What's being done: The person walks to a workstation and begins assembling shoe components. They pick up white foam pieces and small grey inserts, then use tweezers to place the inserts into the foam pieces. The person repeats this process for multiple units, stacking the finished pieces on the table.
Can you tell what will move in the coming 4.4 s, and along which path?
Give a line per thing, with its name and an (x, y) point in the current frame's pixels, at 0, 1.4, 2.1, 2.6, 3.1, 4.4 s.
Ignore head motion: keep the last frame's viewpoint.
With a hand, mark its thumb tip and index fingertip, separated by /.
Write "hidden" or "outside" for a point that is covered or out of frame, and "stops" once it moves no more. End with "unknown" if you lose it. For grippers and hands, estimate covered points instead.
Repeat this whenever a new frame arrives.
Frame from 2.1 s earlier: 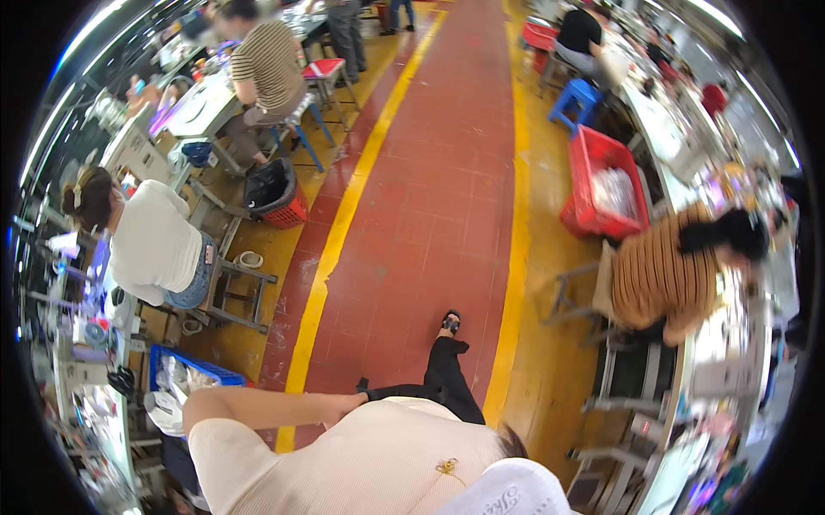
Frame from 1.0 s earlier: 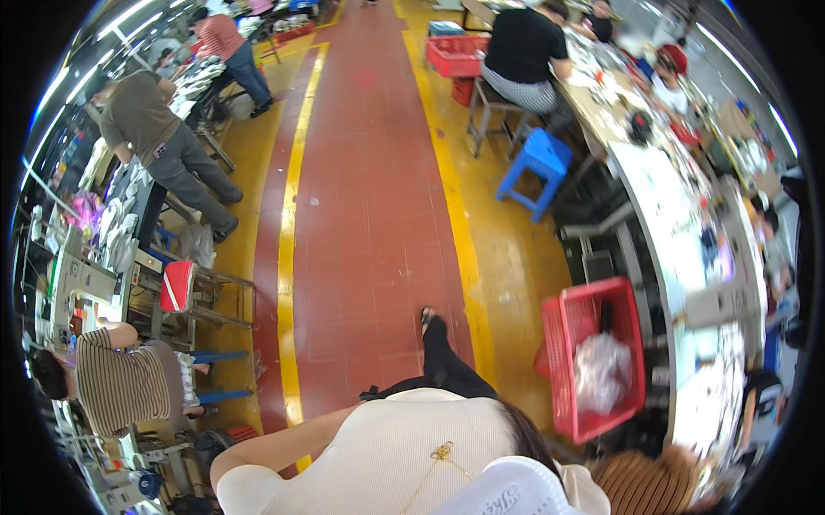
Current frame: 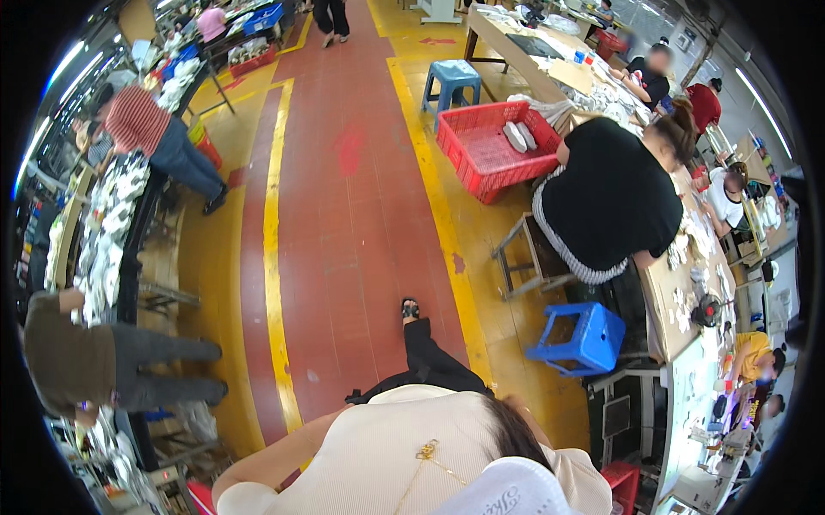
left hand: (374, 394)/(385, 407) (394, 46)/(390, 57) (440, 25)/(432, 34) (464, 30)/(456, 36) (482, 48)/(482, 48) (488, 51)/(490, 52)
right hand: (500, 398)/(503, 404) (475, 113)/(478, 119) (475, 116)/(473, 121) (487, 85)/(490, 94) (508, 85)/(509, 90) (508, 94)/(509, 99)

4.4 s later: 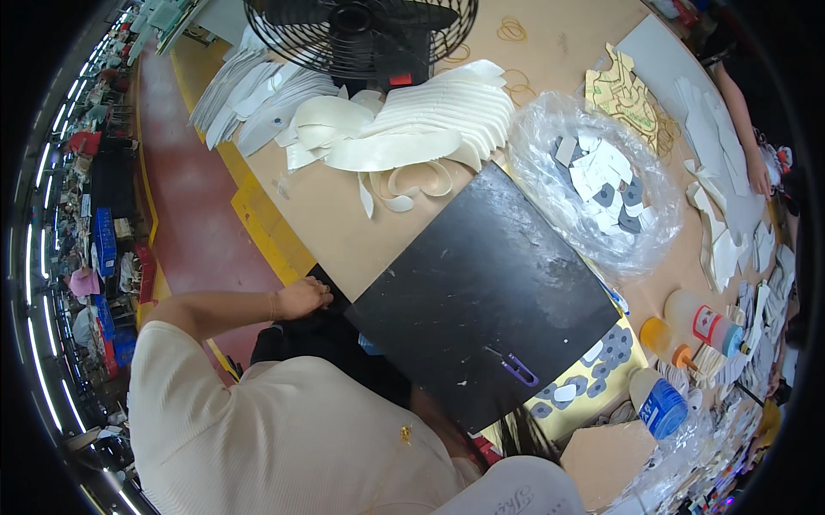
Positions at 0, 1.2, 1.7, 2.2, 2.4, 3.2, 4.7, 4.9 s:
stack of white shoe pieces: (286, 111) (289, 107) (259, 155) (399, 375) (405, 382) (434, 357) (417, 399) (412, 437)
yellow rubber band: hidden hidden (265, 142) (410, 372) (420, 387) (433, 376) (426, 411) (446, 384)
left hand: (317, 309)/(322, 304) (281, 132)/(271, 102) (248, 170)/(272, 120) (405, 384)/(441, 360) (426, 393)/(441, 374) (441, 380)/(459, 361) (372, 395)/(428, 387) (366, 418)/(450, 412)
right hand: (431, 396)/(436, 389) (439, 343)/(448, 330) (418, 426)/(423, 413) (411, 440)/(422, 441) (410, 446)/(425, 447) (515, 369)/(529, 367) (432, 440)/(448, 434) (479, 397)/(475, 393)

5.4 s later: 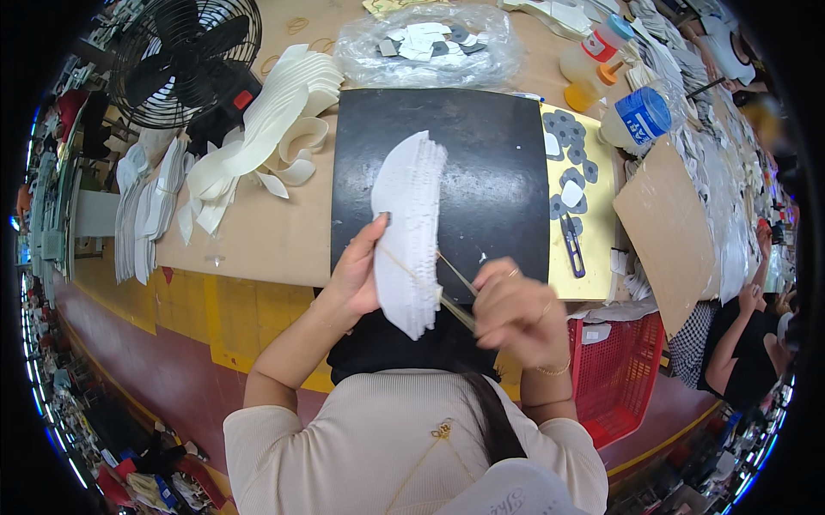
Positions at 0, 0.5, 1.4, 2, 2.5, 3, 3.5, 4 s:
stack of white shoe pieces: (410, 234) (416, 102) (424, 104) (402, 117) stops
single white shoe piece with grey insert: hidden hidden hidden (394, 241) (434, 254) (432, 278) (442, 297) (432, 292)
yellow rubber band: (445, 286) (475, 249) (511, 202) stops
purple thread snips: (572, 245) (572, 245) (577, 243) (593, 274) (500, 292) (487, 297) (501, 299) (471, 290)
left hand: (372, 212)/(423, 215) (391, 87)/(415, 98) (408, 115)/(396, 92) (382, 255)/(392, 225) (432, 275)/(437, 241) (428, 299)/(428, 266) (438, 313)/(446, 266) (439, 313)/(428, 273)
right hand: (469, 338)/(482, 332) (471, 284)/(477, 283) (572, 248)/(583, 240) (571, 246)/(566, 250) (437, 303)/(458, 239) (428, 312)/(442, 253) (440, 319)/(449, 270) (463, 308)/(474, 269)

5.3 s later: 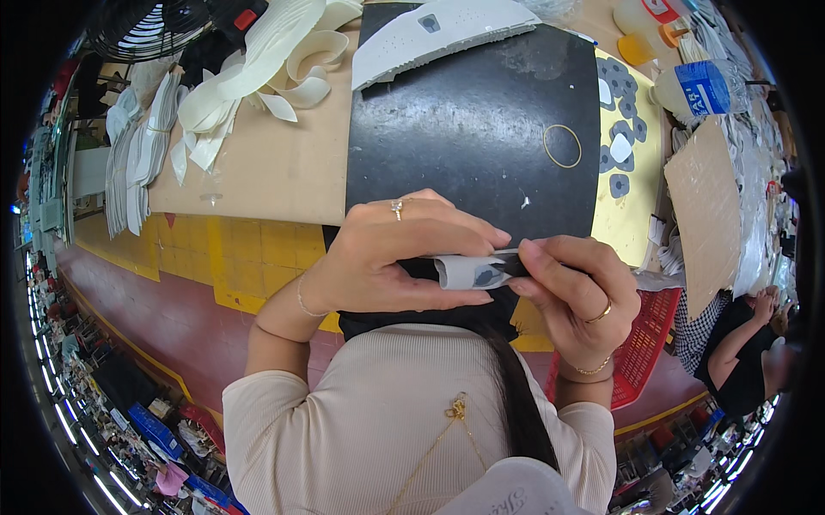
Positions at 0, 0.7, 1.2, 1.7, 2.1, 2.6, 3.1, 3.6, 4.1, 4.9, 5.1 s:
single white shoe piece with grey insert: (473, 273) (476, 271) (478, 276) (482, 281) (487, 288) (493, 283) (501, 275) (513, 199) (479, 170) (480, 175) (481, 177)
purple thread snips: (511, 263) (511, 265) (508, 267) (509, 270) (512, 276) (521, 275) (632, 225) (586, 219) (506, 222) (551, 190) (544, 172)
left hand: (474, 301)/(489, 252) (473, 300)/(490, 250) (469, 308)/(494, 256) (469, 313)/(499, 264) (469, 318)/(501, 271) (477, 313)/(508, 269) (473, 314)/(505, 266) (482, 212)/(487, 128) (441, 193)/(463, 165) (430, 219)/(465, 186) (435, 217)/(469, 179)
right hand: (504, 281)/(521, 250) (503, 282)/(523, 255) (505, 288)/(519, 259) (509, 287)/(519, 257) (518, 290)/(527, 259) (521, 295)/(531, 259) (558, 243)/(575, 198) (535, 192)/(548, 185) (520, 226)/(498, 183) (520, 195)/(530, 155) (512, 191)/(534, 165)

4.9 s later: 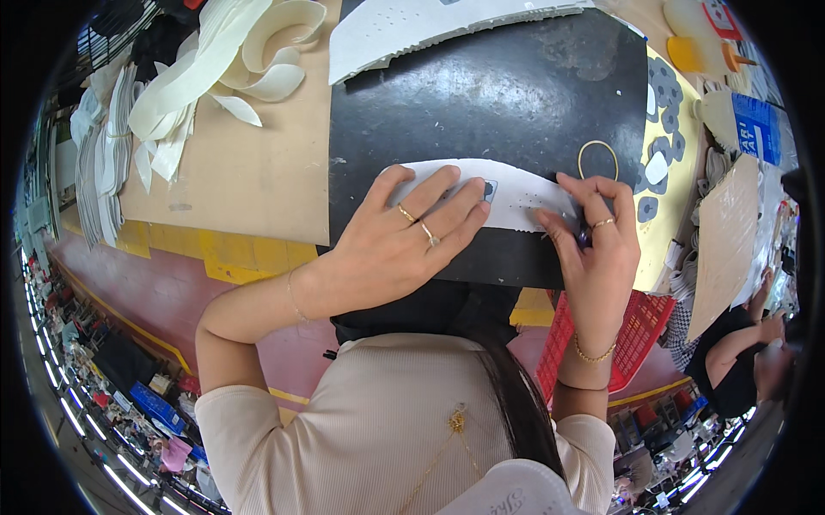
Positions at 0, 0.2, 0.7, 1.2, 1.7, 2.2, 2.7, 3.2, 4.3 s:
single white shoe piece with grey insert: (495, 193) (495, 194) (462, 201) (449, 205) (454, 195) (446, 177) (441, 183) (471, 183) (469, 177)
purple thread snips: (580, 229) (573, 201) (533, 276) (526, 213) (590, 172) (588, 163) stops
plastic glue bottle with blue label: (748, 126) (748, 126) (748, 126) (748, 126) (748, 126) (748, 126) (748, 126) (740, 117) (668, 187)
left hand: (431, 238)/(475, 206) (437, 236)/(482, 199) (476, 250)/(471, 201) (459, 224)/(469, 195) (451, 214)/(452, 187) (450, 198)/(427, 139) (451, 202)/(405, 135) (462, 195)/(468, 150) (462, 206)/(483, 182)
right hand: (540, 220)/(559, 176) (530, 213)/(559, 184) (486, 285)/(495, 243) (504, 212)/(521, 195) (582, 187)/(614, 143) (712, 43)/(711, 34) unknown

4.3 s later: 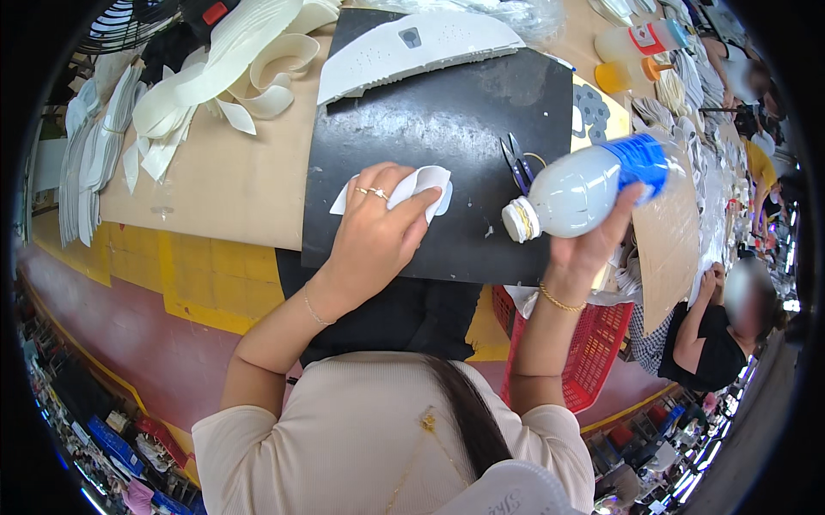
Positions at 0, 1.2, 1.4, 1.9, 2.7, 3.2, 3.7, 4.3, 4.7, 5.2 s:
single white shoe piece with grey insert: (423, 189) (429, 184) (427, 184) (433, 184) (409, 190) (406, 189) (408, 189) (407, 193) (409, 191) (399, 189)
plastic glue bottle with blue label: (596, 184) (562, 217) (550, 207) (613, 231) (696, 128) (667, 125) stops
left hand: (417, 215)/(435, 192) (426, 217)/(442, 191) (434, 218)/(441, 190) (432, 219)/(445, 190) (397, 194)/(407, 163) (399, 193)/(406, 163) (400, 194)/(410, 163) (399, 188)/(396, 153) (398, 190)/(387, 150) (389, 183)/(353, 132)
right hand: (643, 191)/(607, 154) (506, 236)/(583, 158) (496, 228)/(569, 148) (618, 233)/(672, 175) (677, 116)/(690, 112) (684, 139)/(726, 153) (481, 231)/(459, 188) (393, 271)/(428, 200) (406, 279)/(432, 222) (422, 280)/(451, 216)

